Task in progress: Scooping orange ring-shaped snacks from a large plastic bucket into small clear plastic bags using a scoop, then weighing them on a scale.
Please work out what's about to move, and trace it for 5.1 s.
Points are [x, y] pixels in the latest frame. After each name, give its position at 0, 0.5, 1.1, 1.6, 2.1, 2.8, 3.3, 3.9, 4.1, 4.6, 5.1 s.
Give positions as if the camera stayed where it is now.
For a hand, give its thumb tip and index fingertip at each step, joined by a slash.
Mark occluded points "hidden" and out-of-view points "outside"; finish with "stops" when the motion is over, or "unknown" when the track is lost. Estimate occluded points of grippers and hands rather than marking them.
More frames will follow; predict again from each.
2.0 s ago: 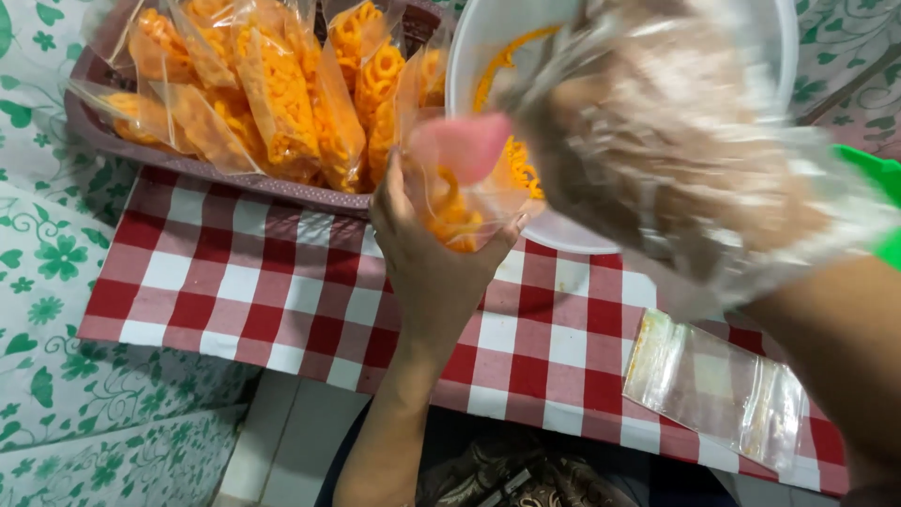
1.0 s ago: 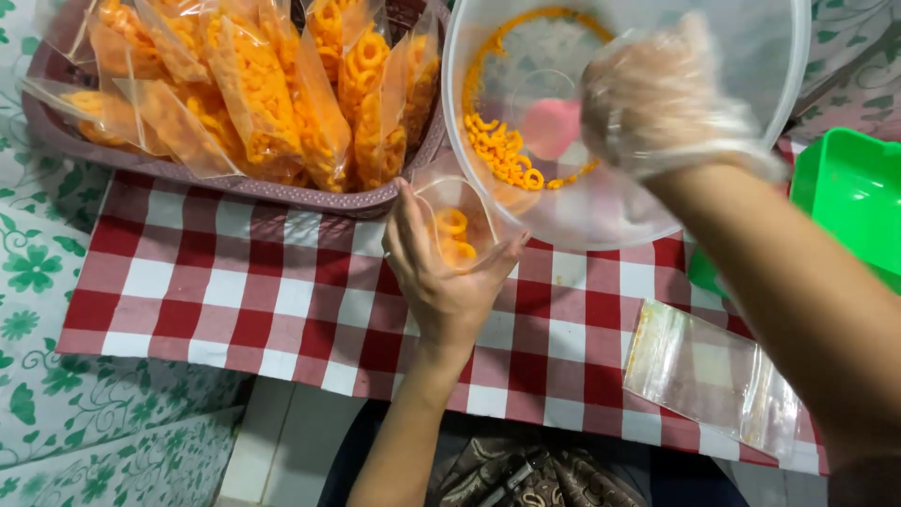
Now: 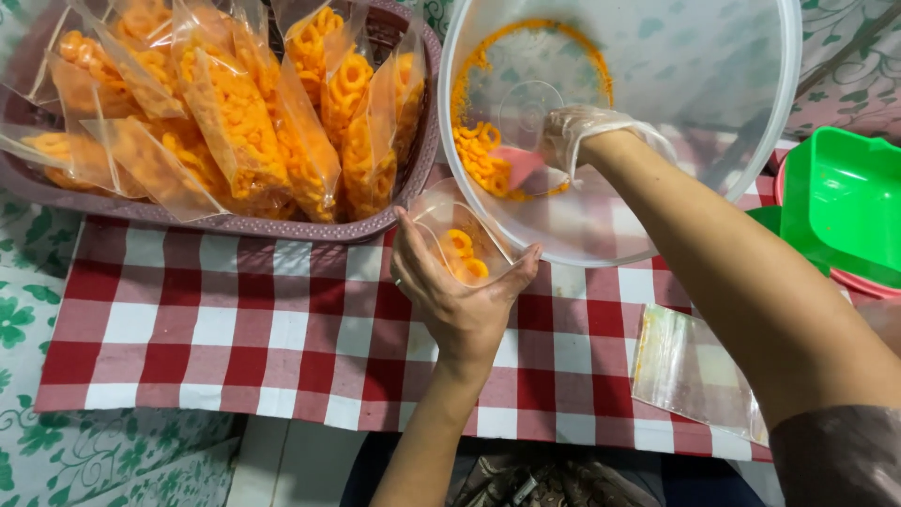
pink plastic scoop: [518, 165] [484, 123] [527, 105] [552, 129] [517, 201] [487, 230] [539, 200] [609, 107] [574, 137] [528, 178] [524, 171]
clear zip bag of orange ring snacks: [459, 246] [464, 249] [480, 258] [477, 261] [482, 250] [470, 244] [468, 238] [477, 241] [468, 240] [464, 233] [463, 229]
left hand: [541, 256]/[400, 220] [547, 259]/[402, 220] [558, 252]/[413, 217] [564, 243]/[418, 192] [425, 235]/[415, 192] [556, 255]/[392, 217] [517, 243]/[397, 222] [551, 230]/[412, 216] [542, 229]/[408, 213] [543, 227]/[399, 207] [552, 234]/[399, 203]
right hand: [500, 153]/[559, 166] [531, 130]/[517, 121] [592, 108]/[568, 107] [665, 109]/[619, 93] [614, 187]/[590, 177] [549, 186]/[549, 205] [621, 167]/[596, 158] [589, 71]/[605, 93] [569, 90]/[584, 114] [549, 129]/[567, 146] [545, 138]/[562, 152]

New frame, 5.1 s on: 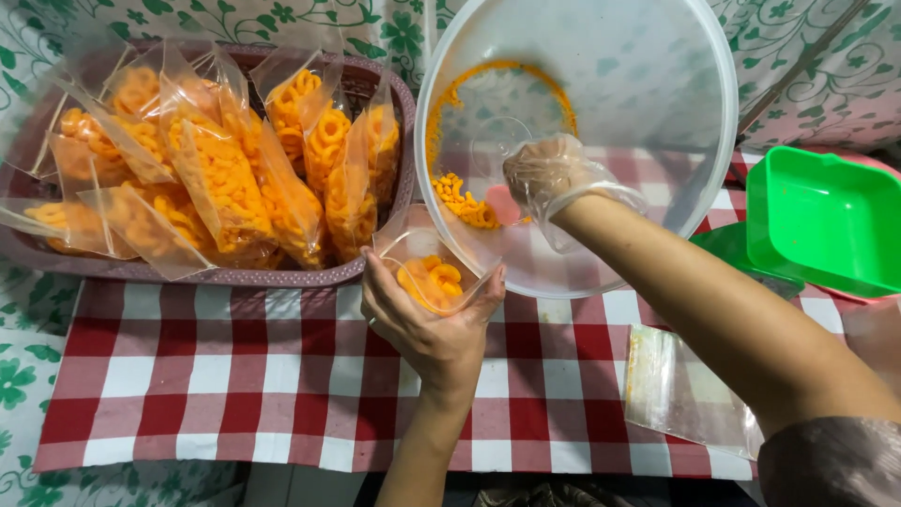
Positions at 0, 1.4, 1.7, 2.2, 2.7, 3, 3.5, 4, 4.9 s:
pink plastic scoop: [501, 206] [462, 147] [486, 152] [509, 155] [526, 153] [532, 155] [540, 156] [538, 162] [469, 235]
clear zip bag of orange ring snacks: [429, 275] [425, 280] [437, 283] [460, 282] [487, 277] [487, 276] [497, 279] [484, 290] [464, 282]
left hand: [515, 273]/[366, 255] [513, 285]/[366, 260] [504, 266]/[367, 249] [517, 264]/[386, 239] [539, 267]/[422, 222] [540, 266]/[421, 220] [544, 272]/[425, 227] [548, 281]/[421, 224] [529, 270]/[388, 265]
right hand: [518, 173]/[536, 186] [528, 146]/[514, 135] [574, 154]/[548, 154] [625, 152]/[587, 158] [656, 143]/[622, 163] [667, 151]/[654, 179] [662, 158]/[617, 152] [687, 151]/[634, 155] [623, 217]/[597, 217]

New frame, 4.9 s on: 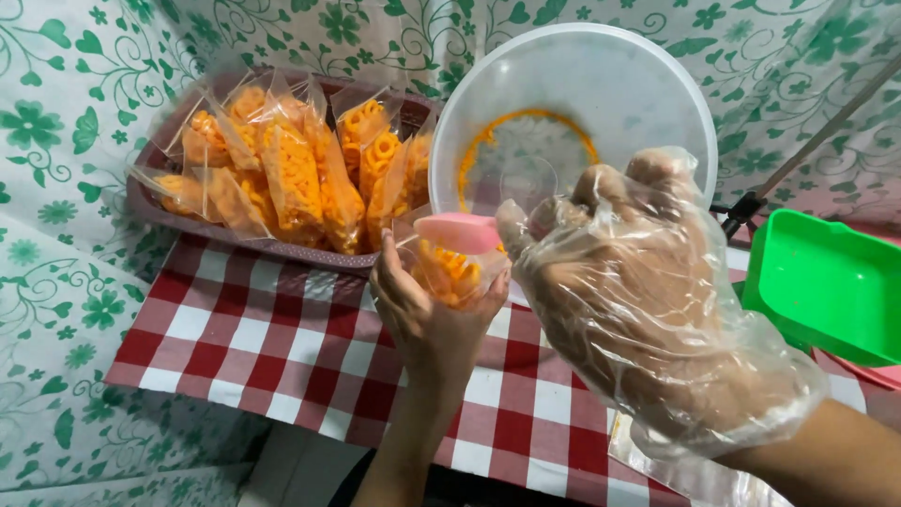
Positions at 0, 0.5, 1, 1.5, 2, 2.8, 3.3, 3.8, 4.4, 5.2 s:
pink plastic scoop: [459, 232] [441, 261] [554, 253] [545, 255] stops
clear zip bag of orange ring snacks: [448, 268] [434, 275] [427, 275] [478, 270] outside outside outside [896, 403] [611, 457] [595, 489]
left hand: [506, 270]/[389, 241] [487, 280]/[384, 239] [488, 279]/[365, 240] [550, 288]/[402, 204] outside outside outside outside [629, 489]/[639, 419] [623, 480]/[633, 455]
right hand: [555, 217]/[533, 214] [520, 249]/[512, 266] [590, 228]/[594, 228] [600, 243]/[625, 248] [790, 338]/[868, 236] outside outside outside [661, 485]/[662, 470] [654, 495]/[651, 483]

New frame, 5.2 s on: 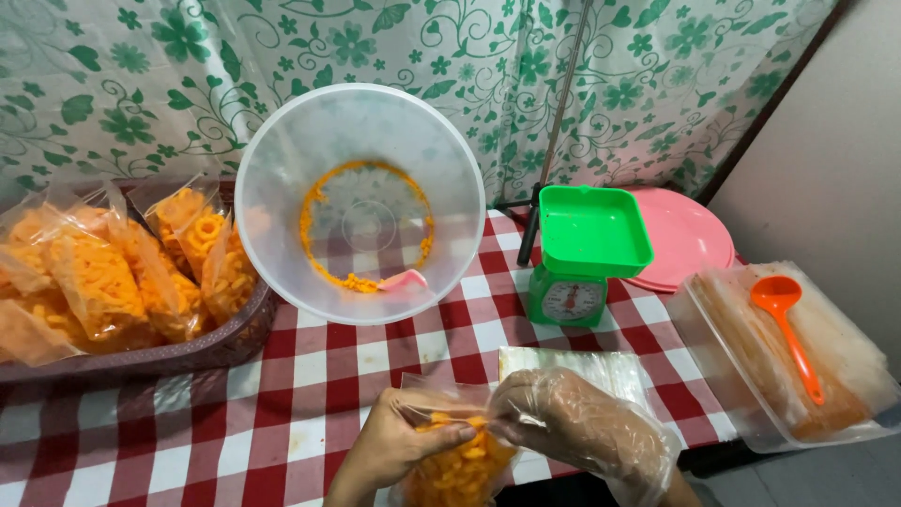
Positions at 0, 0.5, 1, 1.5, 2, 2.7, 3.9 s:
clear zip bag of orange ring snacks: [453, 451] [458, 455] [458, 420] [458, 422] [457, 425] [459, 428] [463, 434]
left hand: [477, 433]/[483, 409] [474, 429]/[483, 410] [465, 388]/[468, 372] [469, 384]/[468, 370] [480, 384]/[472, 365] [486, 387]/[478, 369] [487, 387]/[484, 372]
right hand: [491, 428]/[489, 421] [502, 413]/[492, 409] [486, 395]/[490, 345] [497, 377]/[488, 365] [501, 376]/[498, 370] [510, 370]/[504, 369] [491, 379]/[489, 375]

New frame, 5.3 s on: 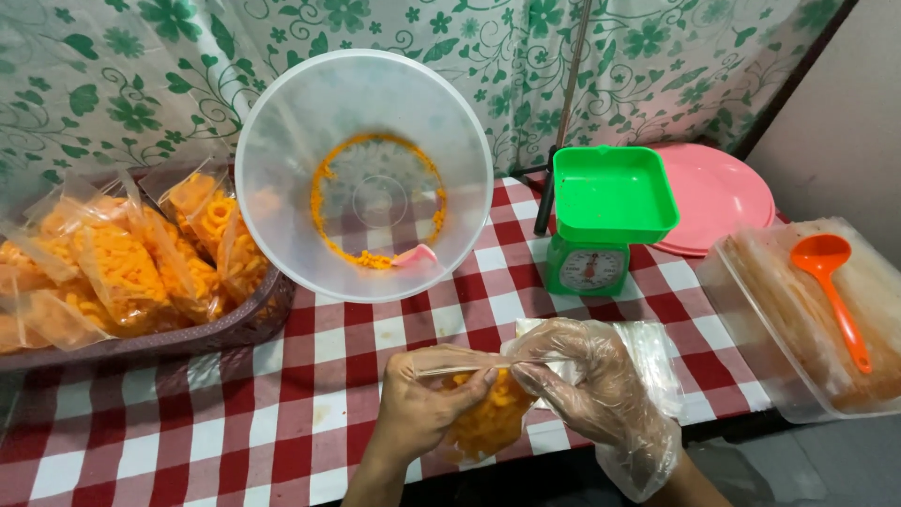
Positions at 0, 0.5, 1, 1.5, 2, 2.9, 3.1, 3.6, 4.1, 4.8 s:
clear zip bag of orange ring snacks: [484, 406] [481, 409] [469, 423] [473, 421] [474, 418] [483, 391] [477, 384] [465, 389] [453, 388] [442, 379]
left hand: [497, 377]/[498, 362] [489, 375]/[492, 362] [478, 379]/[482, 374] [477, 383]/[477, 379] [484, 385]/[483, 376] [477, 389]/[477, 382] [470, 390]/[466, 380] [459, 387]/[455, 370] [449, 387]/[444, 367] [426, 376]/[420, 364]
right hand: [511, 368]/[512, 360] [501, 358]/[504, 363] [485, 377]/[478, 376] [486, 378]/[478, 370] [488, 381]/[475, 374] [511, 364]/[513, 367] [505, 344]/[501, 359] [461, 367]/[471, 366] [453, 360]/[458, 366] [468, 352]/[478, 346]

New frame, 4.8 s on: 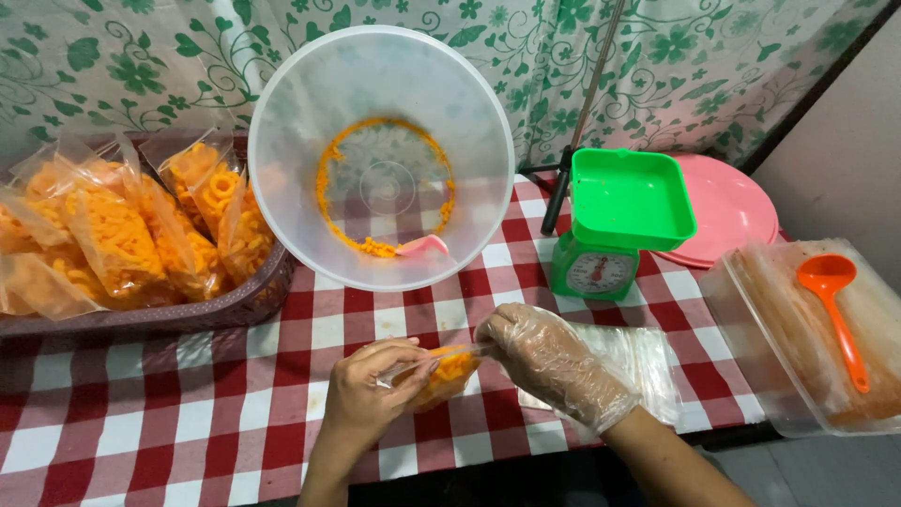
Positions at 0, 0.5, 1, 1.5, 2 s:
clear zip bag of orange ring snacks: [446, 373] [443, 373] [404, 394] [161, 413] [16, 143]
left hand: [431, 370]/[426, 357] [426, 373]/[424, 357] [395, 393]/[391, 374] [56, 419]/[68, 405] [16, 347]/outside
right hand: [474, 348]/[484, 342] [479, 338]/[476, 340] [416, 372]/[418, 358] [195, 486]/[186, 378] [35, 190]/[62, 157]

